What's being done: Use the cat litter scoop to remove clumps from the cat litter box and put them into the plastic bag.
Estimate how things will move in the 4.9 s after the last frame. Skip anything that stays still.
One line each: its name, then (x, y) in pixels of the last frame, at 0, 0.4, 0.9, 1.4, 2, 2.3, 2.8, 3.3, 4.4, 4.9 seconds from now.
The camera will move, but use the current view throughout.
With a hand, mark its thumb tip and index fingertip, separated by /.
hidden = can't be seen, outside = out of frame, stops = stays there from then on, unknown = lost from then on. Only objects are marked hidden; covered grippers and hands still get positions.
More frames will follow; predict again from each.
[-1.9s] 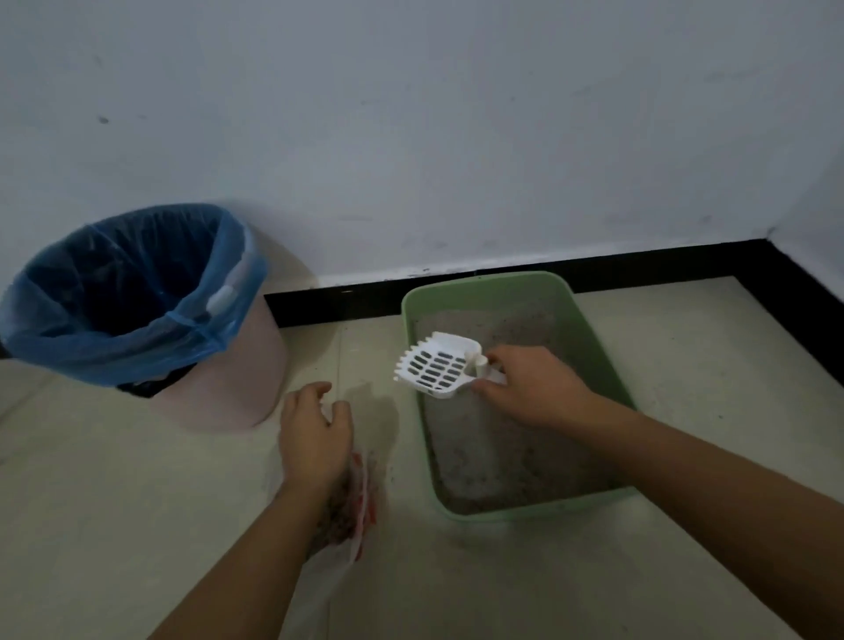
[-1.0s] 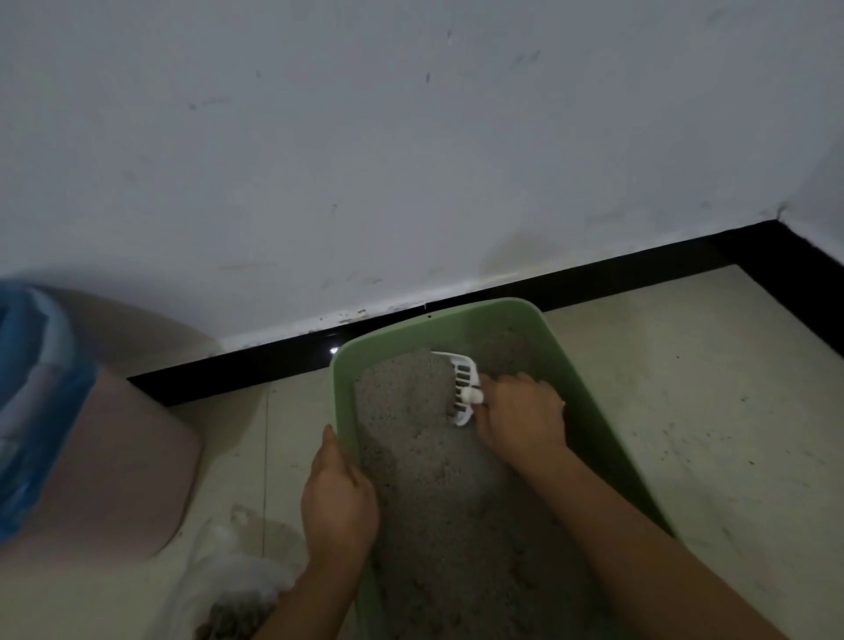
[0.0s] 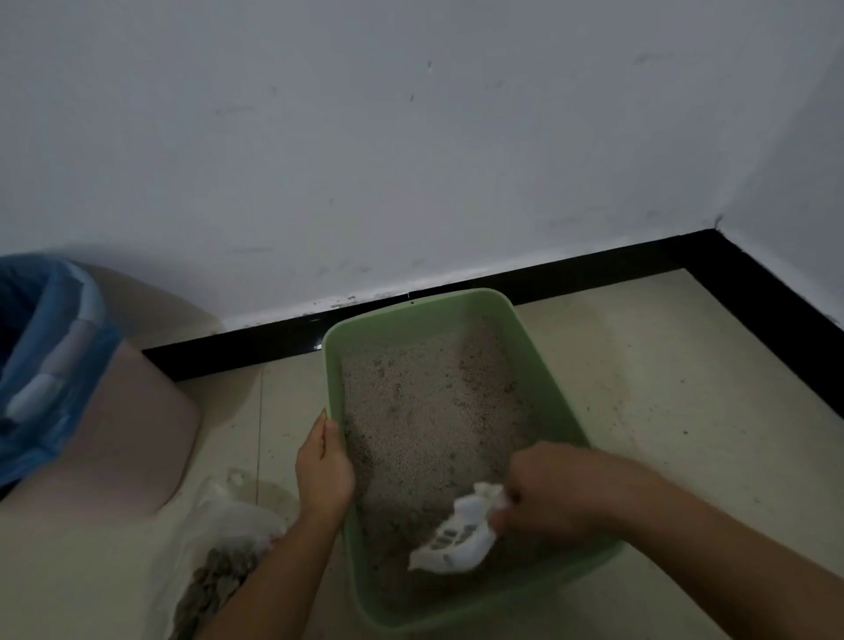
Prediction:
white slotted litter scoop: (462, 534) (432, 547) (410, 410) (457, 432) (506, 460) (510, 443) (482, 450) (445, 451) (474, 524) (449, 539)
left hand: (328, 422)/(326, 410) (329, 421)/(325, 409) (326, 421)/(324, 407) (327, 420)/(324, 408) (342, 464)/(322, 438) (340, 465)/(321, 439) (342, 463)/(323, 437) (340, 462)/(324, 439) stops
right hand: (490, 514)/(517, 509) (454, 545)/(429, 518) (411, 406)/(423, 426) (494, 428)/(502, 442) (525, 459)/(535, 423) (536, 433)/(552, 414) (534, 453)/(507, 412) (493, 449)/(467, 411) (482, 518)/(504, 522) (463, 547)/(447, 528)

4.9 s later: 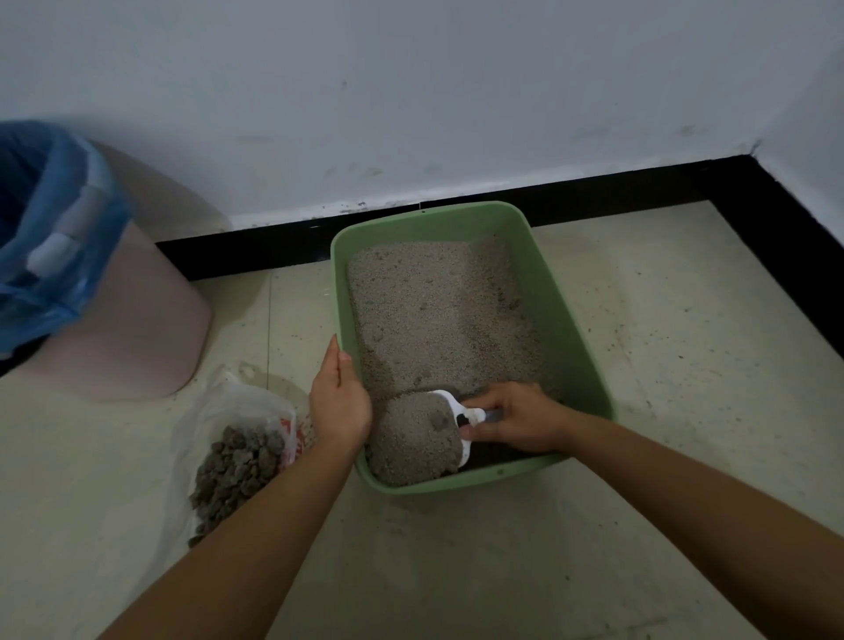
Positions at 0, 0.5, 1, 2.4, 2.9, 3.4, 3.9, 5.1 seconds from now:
white slotted litter scoop: (446, 425) (434, 429) (449, 360) (428, 372) (411, 371) (220, 469) (286, 340) (499, 365)
translucent plastic bag with red print: (232, 468) (232, 468) (232, 468) (232, 468) (232, 468) (223, 506) (217, 499) (234, 479)
left hand: (341, 353)/(330, 334) (339, 354)/(330, 335) (341, 354)/(330, 335) (343, 353)/(337, 336) (231, 400)/(230, 364) (143, 439)/(131, 423) (184, 403)/(161, 385) (349, 378)/(326, 349)
right hand: (459, 430)/(445, 417) (455, 425)/(447, 413) (477, 368)/(470, 355) (457, 370)/(452, 355) (445, 368)/(440, 356) (294, 457)/(271, 441) (350, 356)/(339, 318) (522, 348)/(519, 335)

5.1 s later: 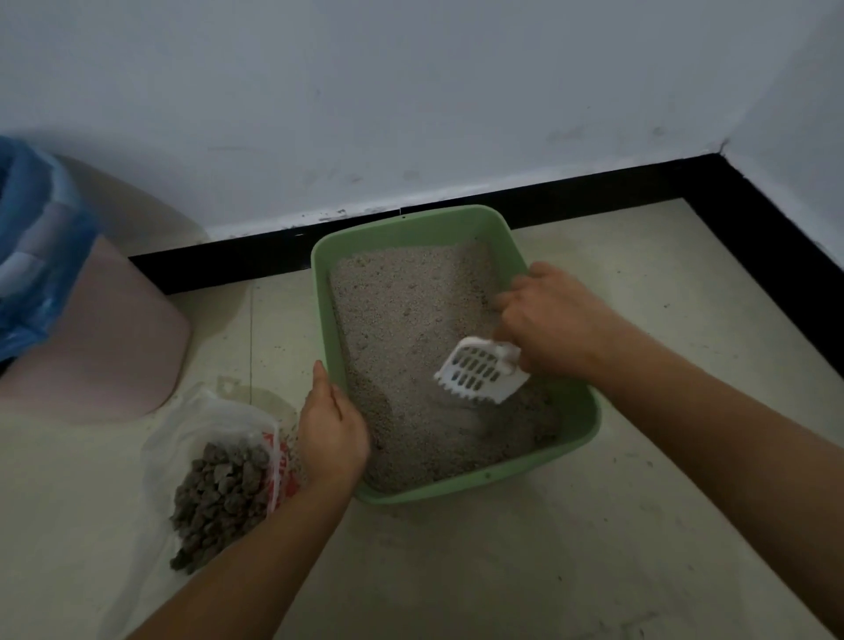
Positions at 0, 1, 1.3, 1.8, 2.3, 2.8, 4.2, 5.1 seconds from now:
white slotted litter scoop: (484, 368) (516, 375) (516, 372) (514, 401) (453, 425) (434, 408) (441, 396) (430, 415)
left hand: (333, 387)/(309, 359) (333, 386)/(315, 359) (332, 386)/(314, 359) (332, 385)/(315, 358) (330, 386)/(314, 359) (326, 386)/(316, 361) (324, 385)/(316, 359) (329, 386)/(322, 371)
right hand: (506, 350)/(502, 337) (541, 365)/(530, 339) (535, 357)/(531, 336) (510, 375)/(523, 371) (463, 422)/(453, 410) (452, 388)/(446, 386) (472, 397)/(464, 371) (453, 387)/(449, 381)

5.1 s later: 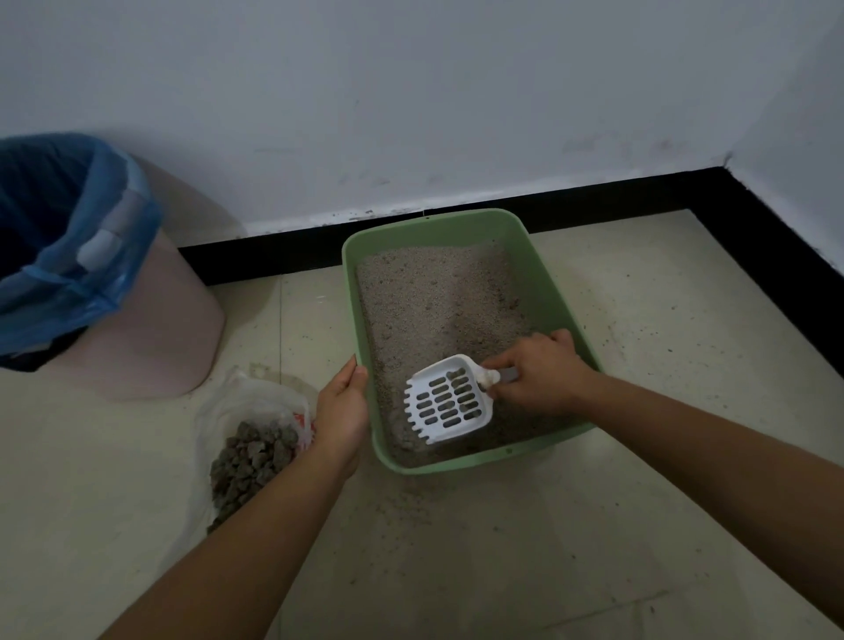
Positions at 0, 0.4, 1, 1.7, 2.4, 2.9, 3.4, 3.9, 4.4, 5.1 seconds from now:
white slotted litter scoop: (454, 396) (438, 418) (436, 417) (370, 333) (256, 452) (327, 340) (532, 352) (502, 397) (471, 405) (441, 395)
translucent plastic bag with red print: (248, 465) (248, 465) (248, 465) (248, 465) (241, 491) (259, 477) (243, 474) stops
left hand: (361, 367)/(353, 355) (360, 366)/(352, 355) (360, 367)/(354, 357) (223, 391)/(190, 357) (150, 442)/(144, 425) (210, 422)/(192, 400) (370, 371)/(364, 377) (366, 380)/(350, 363) stops
right hand: (477, 370)/(471, 366) (469, 416)/(459, 404) (467, 411)/(457, 393) (402, 335)/(395, 325) (331, 442)/(311, 429) (383, 373)/(364, 352) (544, 356)/(581, 345) (509, 380)/(536, 392) (481, 401)/(489, 411) (471, 394)/(472, 402)

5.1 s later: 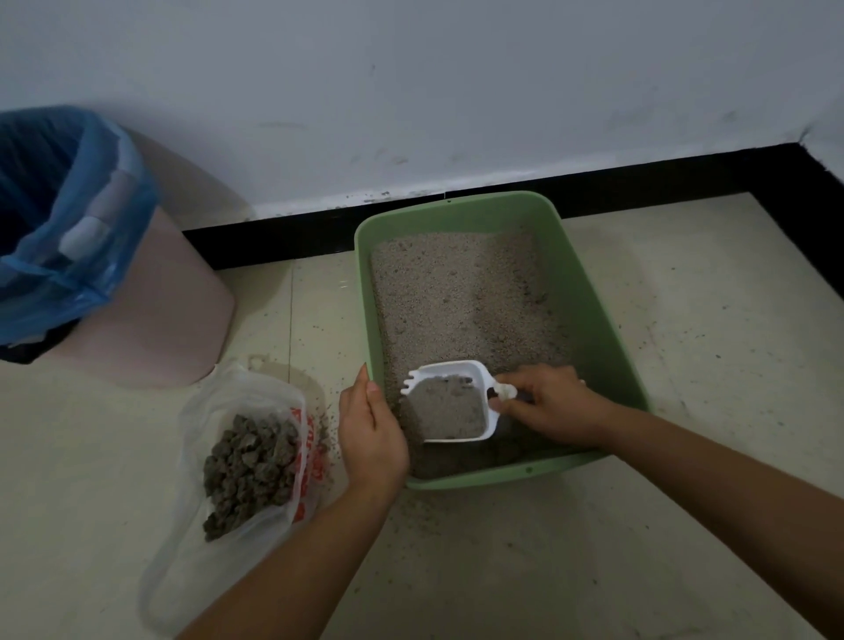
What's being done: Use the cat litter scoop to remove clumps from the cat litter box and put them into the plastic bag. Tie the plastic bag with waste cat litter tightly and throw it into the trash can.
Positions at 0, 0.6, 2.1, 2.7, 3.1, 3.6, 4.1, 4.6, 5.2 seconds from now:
white slotted litter scoop: (456, 400) (445, 405) (201, 461) (273, 357) (693, 284) (665, 386) (612, 482) stops
translucent plastic bag with red print: (247, 471) (247, 471) (251, 487) (259, 482) (247, 479) (247, 479) (247, 479) (239, 484) (173, 456)
left hand: (369, 384)/(359, 364) (369, 383)/(361, 365) (157, 464)/(146, 428) (198, 415)/(192, 392) (431, 400)/(412, 374) (454, 410)/(432, 394) (254, 381)/(248, 377) (184, 619)/(164, 512) (76, 412)/(65, 385)
right hand: (489, 401)/(490, 409) (482, 397)/(492, 405) (291, 462)/(252, 425) (348, 399)/(335, 348) (675, 332)/(682, 326) (669, 415)/(697, 414) (404, 334)/(404, 285) (206, 405)/(220, 392) (212, 386)/(253, 381)

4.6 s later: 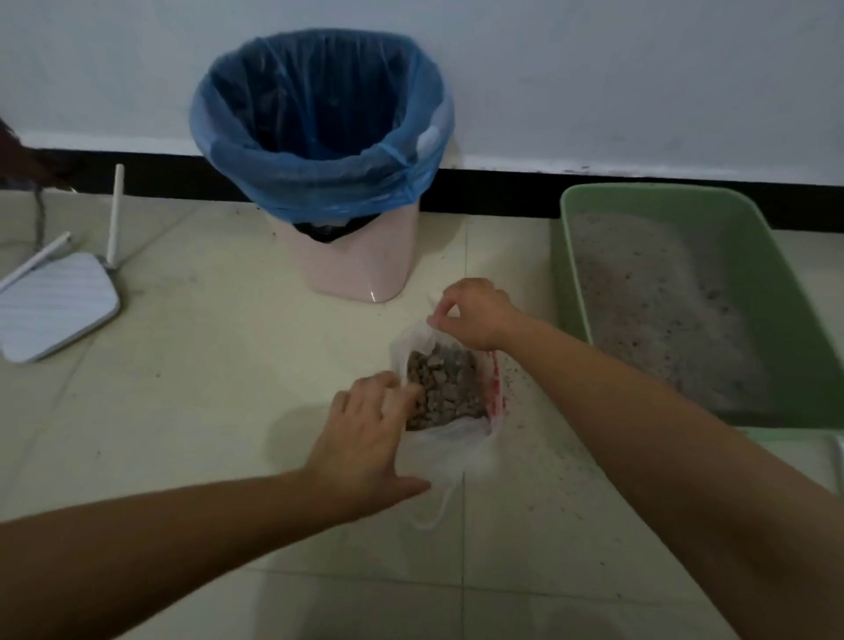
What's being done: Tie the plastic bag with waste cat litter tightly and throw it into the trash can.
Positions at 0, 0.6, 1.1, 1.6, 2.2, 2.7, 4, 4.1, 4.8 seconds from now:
translucent plastic bag with red print: (446, 391) (441, 345) (459, 346) (465, 344) (477, 329) (478, 325) (482, 384) (482, 389) (469, 385)
left hand: (428, 481)/(409, 393) (361, 291)/(349, 268) (412, 321)/(382, 339) (406, 285)/(387, 256) (446, 290)/(376, 229) (467, 207)/(466, 218) (475, 275)/(492, 316) (480, 278)/(496, 316) (465, 307)/(467, 296)
right hand: (434, 316)/(436, 309) (483, 293)/(508, 298) (540, 256)/(533, 228) (579, 253)/(578, 253) (576, 222)/(607, 182) (515, 269)/(523, 264) (478, 336)/(499, 353) (491, 324)/(491, 336) (487, 362)/(481, 367)

